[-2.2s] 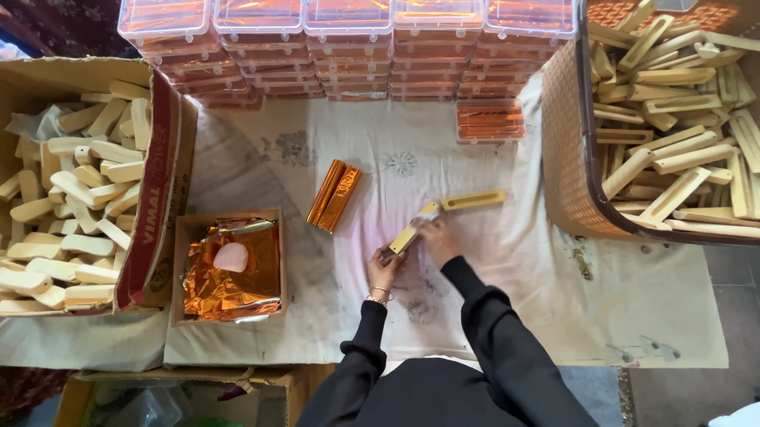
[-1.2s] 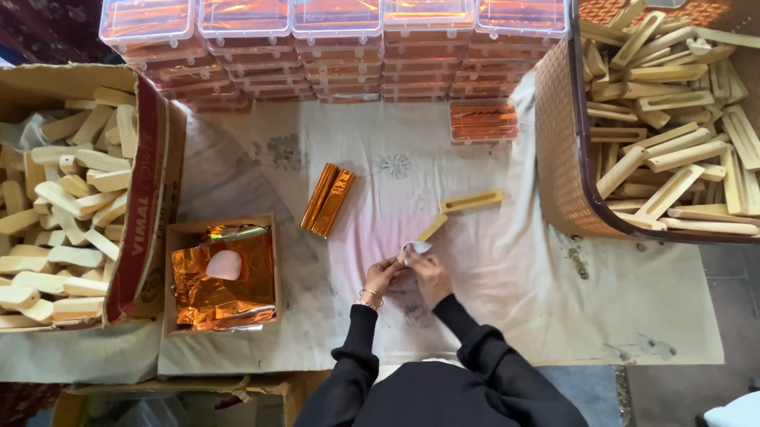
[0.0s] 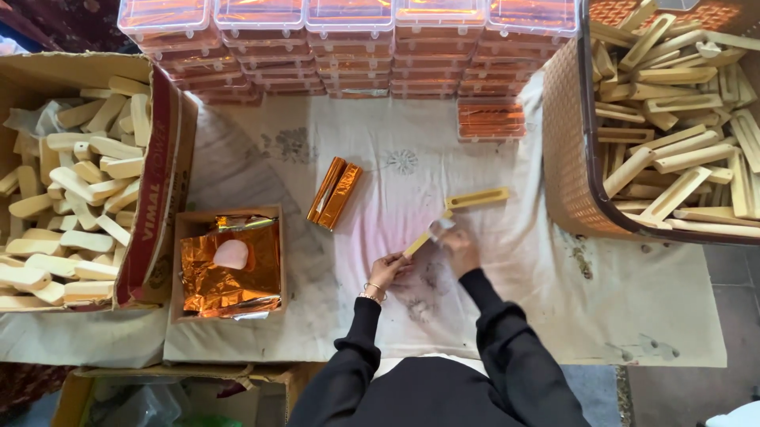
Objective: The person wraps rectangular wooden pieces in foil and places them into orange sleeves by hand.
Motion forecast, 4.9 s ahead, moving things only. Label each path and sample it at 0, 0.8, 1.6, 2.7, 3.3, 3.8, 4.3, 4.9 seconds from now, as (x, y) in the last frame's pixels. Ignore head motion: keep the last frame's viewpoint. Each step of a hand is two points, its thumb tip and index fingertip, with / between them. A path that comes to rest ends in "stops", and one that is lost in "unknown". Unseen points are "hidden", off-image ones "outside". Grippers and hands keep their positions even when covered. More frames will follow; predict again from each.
small white cloth: (441, 228) (436, 218) (417, 242) (414, 239) (416, 242) (428, 231) (443, 219) (436, 225)
left hand: (405, 256)/(408, 253) (398, 248)/(409, 256) (394, 244)/(406, 256) (395, 252)/(399, 263) (403, 254)/(401, 246) (405, 255)/(400, 245) stops
right hand: (448, 243)/(438, 236) (434, 237)/(423, 224) (418, 255)/(408, 246) (421, 248)/(413, 236) (425, 252)/(414, 243) (431, 252)/(417, 238) (441, 239)/(426, 223) (443, 238)/(433, 221)

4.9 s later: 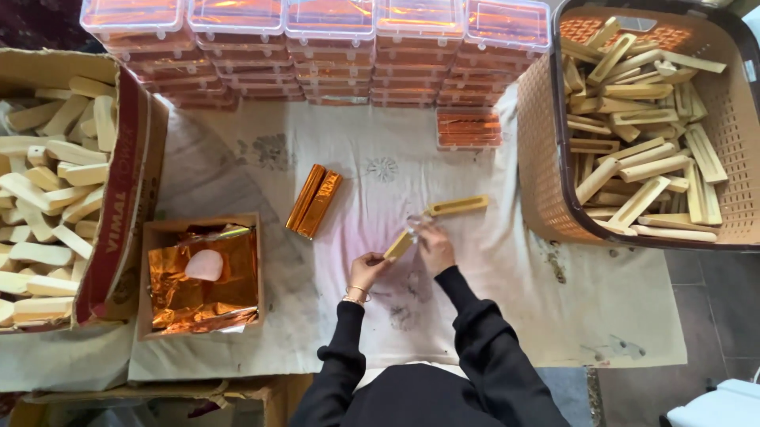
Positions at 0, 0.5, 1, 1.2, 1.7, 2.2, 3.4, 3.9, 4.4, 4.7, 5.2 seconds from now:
small white cloth: (416, 225) (431, 215) (429, 217) (403, 244) (412, 237) (421, 233) (427, 213) (427, 217) (420, 224) (459, 203) (451, 206)
left hand: (391, 259)/(386, 258) (385, 258)/(385, 256) (386, 256)/(386, 256) (385, 257)/(386, 255) (385, 256)/(385, 254) (380, 255)/(385, 257) (388, 259)/(376, 245) (386, 257)/(375, 245) (385, 256)/(374, 245) (375, 248)/(375, 236) (387, 251)/(382, 234)
right hand: (423, 239)/(413, 222) (428, 238)/(416, 222) (428, 236)/(415, 219) (407, 262)/(394, 244) (416, 255)/(406, 243) (420, 255)/(408, 236) (428, 231)/(413, 215) (425, 236)/(412, 221) (420, 241)/(407, 228) (458, 206)/(457, 190) (441, 214)/(444, 196)

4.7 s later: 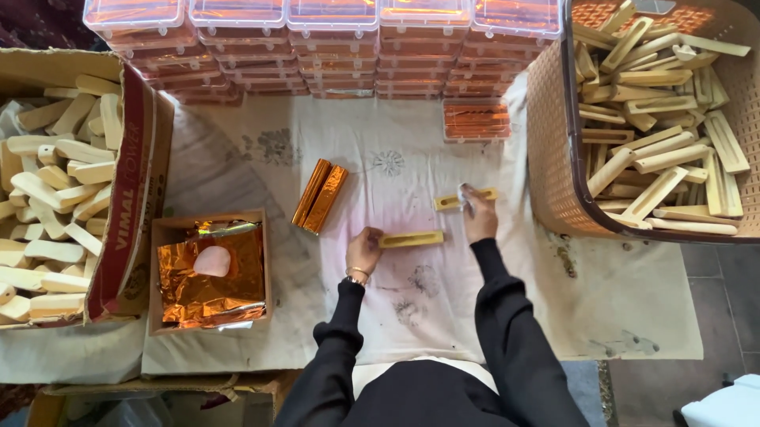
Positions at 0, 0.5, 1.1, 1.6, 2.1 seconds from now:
slotted wooden piece: (464, 199) (451, 198) (418, 230) (413, 238) (411, 238)
small white cloth: (464, 199) (458, 197) (471, 238) (485, 252) (515, 180)
left hand: (381, 245)/(380, 233) (392, 248)/(387, 231) (403, 239)/(404, 222) (398, 241)/(403, 222) (392, 246)/(394, 222)
right hand: (464, 202)/(463, 187) (447, 211)/(450, 193) (461, 237)/(461, 230) (469, 255)/(471, 251) (434, 245)/(433, 215)

